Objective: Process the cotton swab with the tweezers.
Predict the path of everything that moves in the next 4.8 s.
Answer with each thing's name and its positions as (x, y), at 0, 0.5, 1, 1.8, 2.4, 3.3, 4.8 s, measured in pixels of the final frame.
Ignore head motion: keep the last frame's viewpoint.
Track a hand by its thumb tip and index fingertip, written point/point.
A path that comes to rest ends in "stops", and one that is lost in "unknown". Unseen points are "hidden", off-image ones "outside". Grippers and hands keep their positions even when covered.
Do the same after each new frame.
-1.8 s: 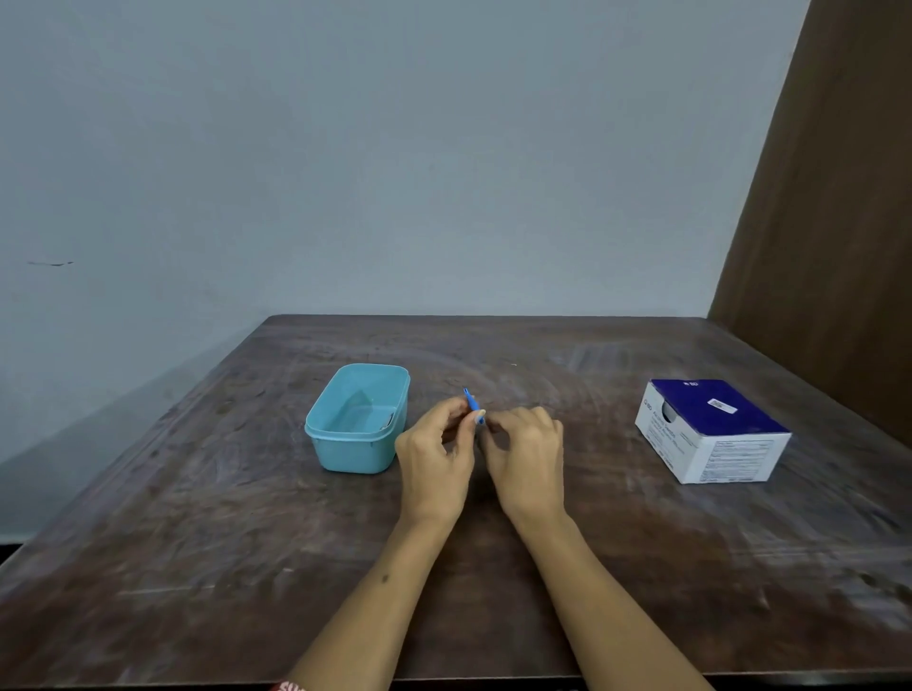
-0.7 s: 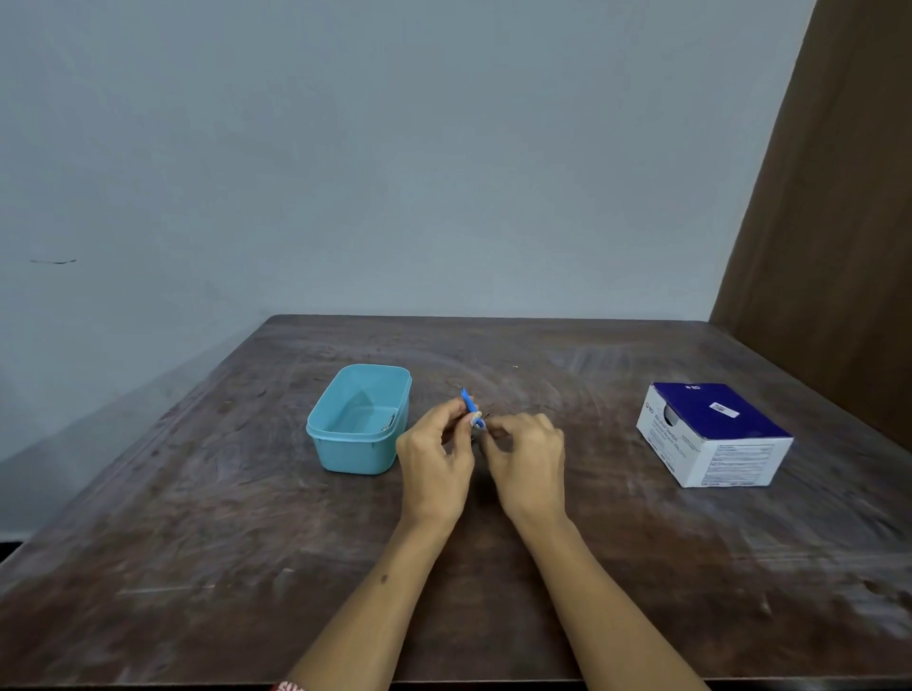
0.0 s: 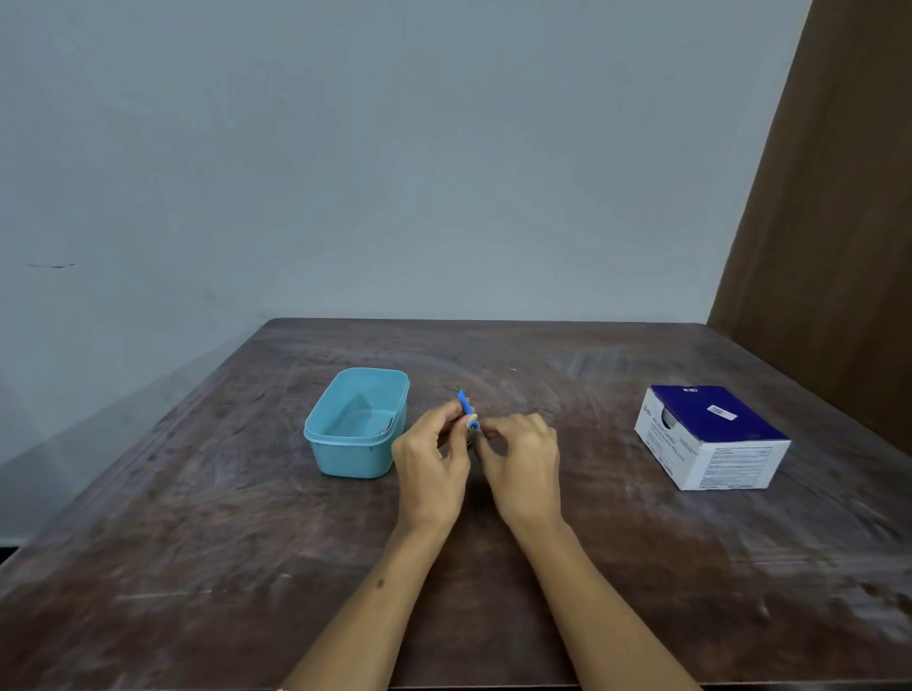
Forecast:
blue tweezers: (467, 407) (467, 406) (466, 406) (468, 405) (485, 414) (487, 424) (481, 426)
left hand: (461, 419)/(464, 399) (463, 415)/(467, 400) (461, 414)/(464, 396) (463, 421)/(466, 395) (479, 436)/(486, 410) (469, 446)/(486, 416) (460, 446)/(480, 418)
right hand: (475, 435)/(473, 431) (475, 434)/(474, 429) (481, 435)/(477, 434) (499, 413)/(496, 393) (484, 416)/(483, 397) (497, 403)/(499, 397) (486, 409)/(490, 401)

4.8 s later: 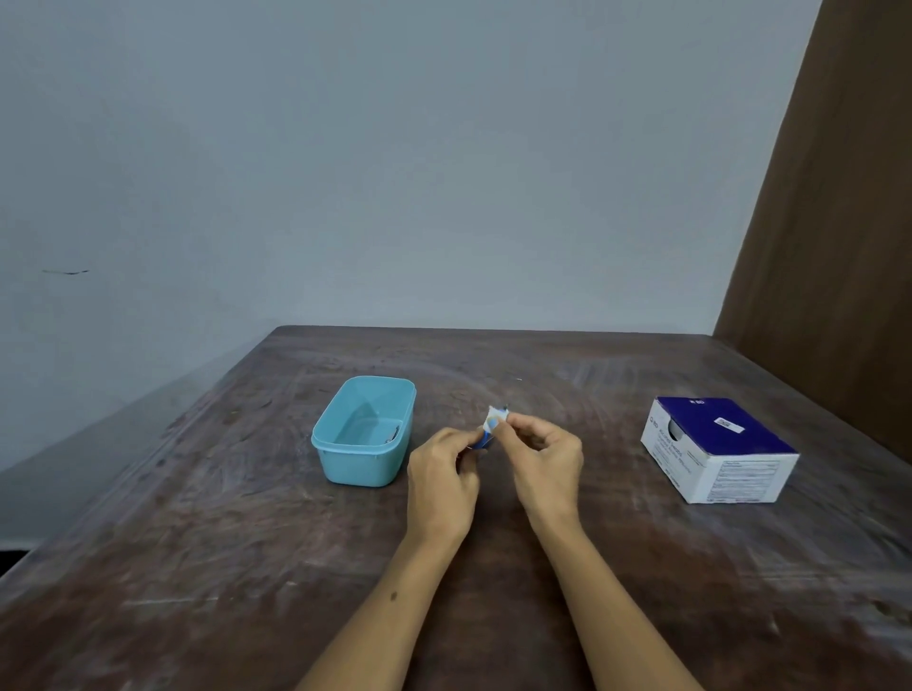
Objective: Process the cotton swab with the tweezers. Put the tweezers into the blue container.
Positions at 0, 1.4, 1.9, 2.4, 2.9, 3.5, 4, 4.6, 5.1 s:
blue tweezers: (487, 436) (495, 423) (494, 424) (499, 433) (499, 415) (479, 416) (369, 414) (377, 426) (383, 434)
white cotton swab pad: (496, 417) (492, 419) (491, 422) (514, 406) (495, 420) (492, 430) (491, 438) (516, 417) (537, 417)
left hand: (466, 456)/(486, 427) (478, 451)/(491, 430) (479, 450)/(490, 429) (484, 453)/(493, 431) (476, 430)/(472, 403) (464, 403)/(467, 388) (365, 372)/(363, 388) (372, 381)/(380, 391) (483, 438)/(479, 426)
right hand: (493, 419)/(497, 410) (488, 420)/(491, 415) (486, 425)/(489, 419) (511, 411)/(514, 405) (491, 427)/(496, 418) (484, 452)/(485, 441) (492, 449)/(493, 442) (523, 424)/(520, 412) (550, 422)/(548, 410)

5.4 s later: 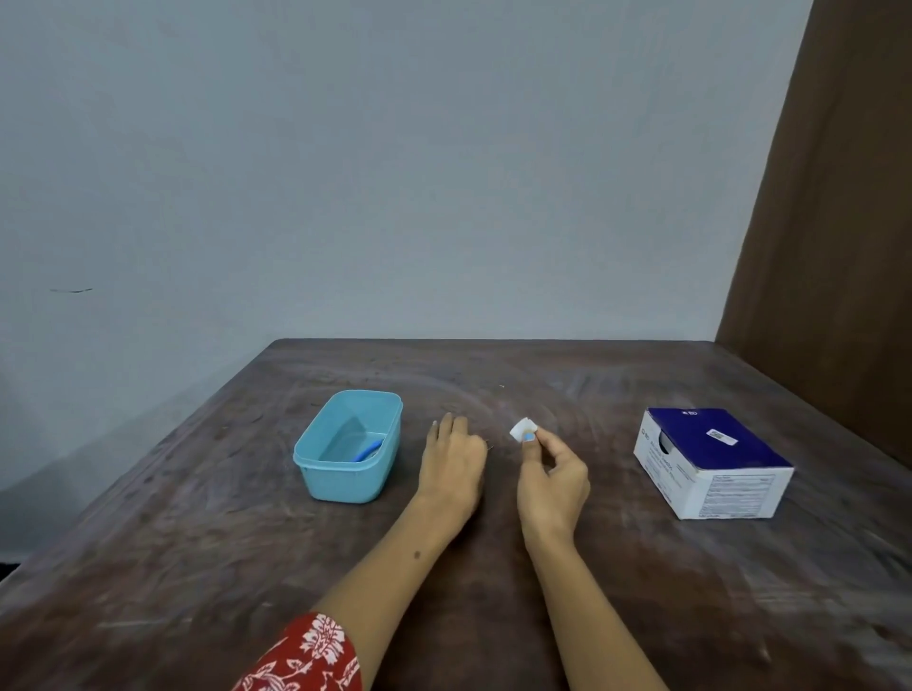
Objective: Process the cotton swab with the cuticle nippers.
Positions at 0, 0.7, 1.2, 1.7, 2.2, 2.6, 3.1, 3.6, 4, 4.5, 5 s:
white cotton swab pad: (523, 429) (493, 429) (475, 437) (469, 441) (478, 440) stops
metal cuticle nippers: (462, 453) (462, 444) (460, 436) (470, 435) (471, 436) (471, 433) (467, 432) (471, 429) (475, 428) stops
right hand: (533, 435)/(532, 422) (497, 439)/(488, 428) (482, 442)/(473, 428) (473, 446)/(466, 430) (477, 445)/(478, 426) (481, 438)/(473, 425) (479, 431)/(477, 431) (465, 445)/(472, 426) (467, 439)/(472, 427) (464, 441)/(471, 430) (468, 440)/(471, 437)

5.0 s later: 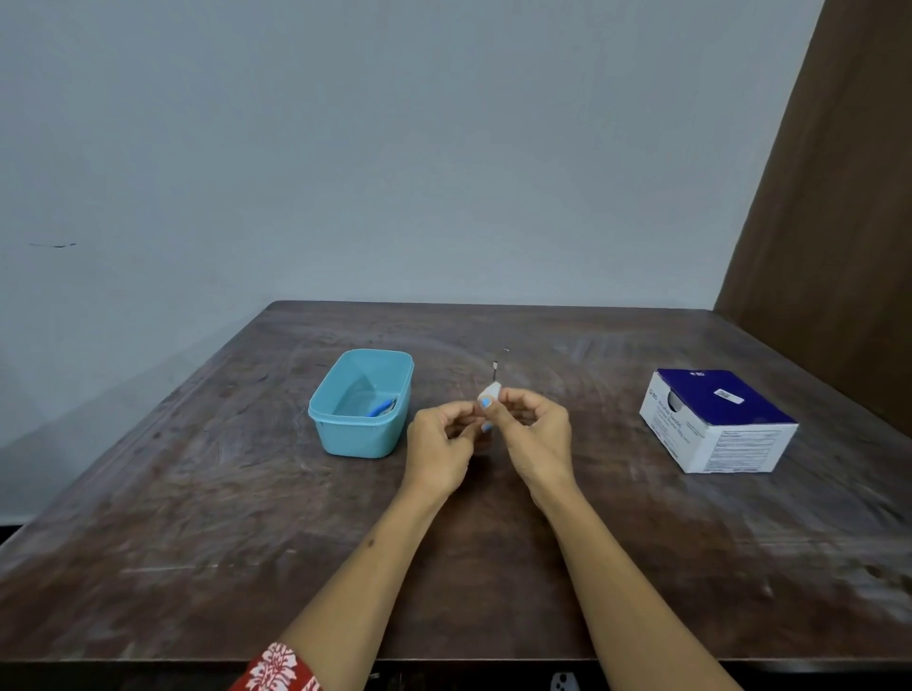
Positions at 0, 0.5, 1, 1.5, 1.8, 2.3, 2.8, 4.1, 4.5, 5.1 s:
white cotton swab pad: (489, 393) (494, 390) (489, 397) (493, 390) (493, 389) (487, 399) (514, 376) (487, 399) (482, 419) (488, 419)
metal cuticle nippers: (493, 386) (494, 395) (493, 389) (496, 390) (496, 389) (494, 386) (498, 413) (488, 391) (482, 402) (485, 402)
left hand: (480, 425)/(491, 408) (483, 428)/(492, 412) (478, 427)/(493, 410) (482, 426)/(495, 407) (482, 426)/(492, 407) (477, 425)/(492, 409) (489, 431)/(500, 419) (480, 398)/(483, 386) (470, 394)/(476, 385) (469, 392)/(476, 387)
right hand: (484, 399)/(486, 395) (488, 395)/(493, 393) (483, 398)/(489, 399) (486, 394)/(494, 392) (486, 395)/(493, 391) (481, 403)/(484, 397) (505, 382)/(509, 380) (488, 411)/(493, 391) (482, 420)/(486, 401) (487, 422)/(488, 406)

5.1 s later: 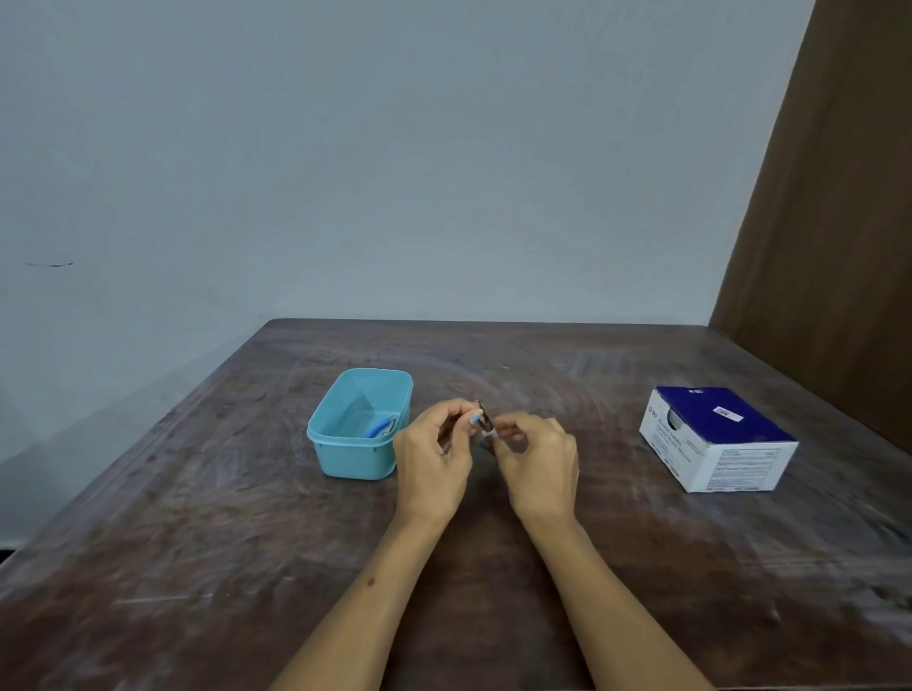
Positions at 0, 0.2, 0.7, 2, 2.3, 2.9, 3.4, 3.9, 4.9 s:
right hand: (487, 441)/(487, 424) (480, 432)/(493, 409) (487, 442)/(504, 406) (485, 443)/(481, 429) (483, 436)/(492, 395) (484, 440)/(499, 403) (481, 440)/(495, 400) (487, 445)/(487, 412) (484, 446)/(486, 412)

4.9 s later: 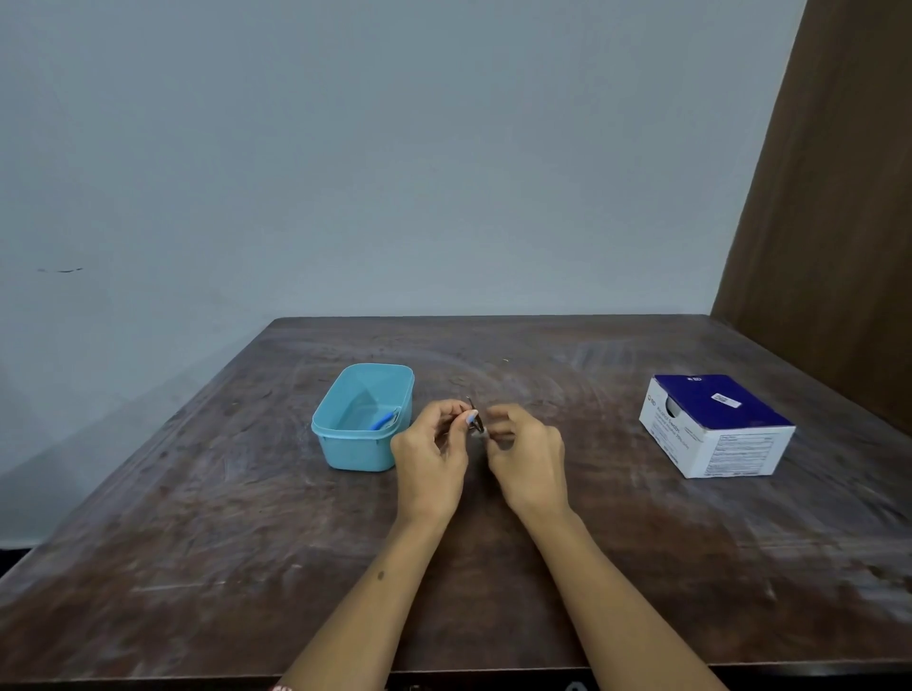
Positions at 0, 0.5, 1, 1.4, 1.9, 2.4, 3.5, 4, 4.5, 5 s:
white cotton swab pad: hidden hidden (480, 432) (497, 405) (487, 406) (484, 406) (483, 415) (497, 401) (486, 409) (481, 416)
left hand: (465, 412)/(468, 406) (466, 410)/(468, 404) (468, 414)/(471, 404) (466, 414)/(466, 395) (464, 429)/(466, 401) (470, 429)/(469, 406) (473, 443)/(483, 422) (484, 447)/(489, 425) (479, 444)/(485, 423) (474, 445)/(485, 425)
right hand: (486, 438)/(487, 405) (481, 434)/(492, 392) (482, 439)/(489, 402) (499, 412)/(513, 389) (489, 411)/(502, 387) (486, 417)/(496, 387) (482, 420)/(505, 392) (494, 406)/(524, 380) (486, 416)/(511, 389) (481, 423)/(504, 391)

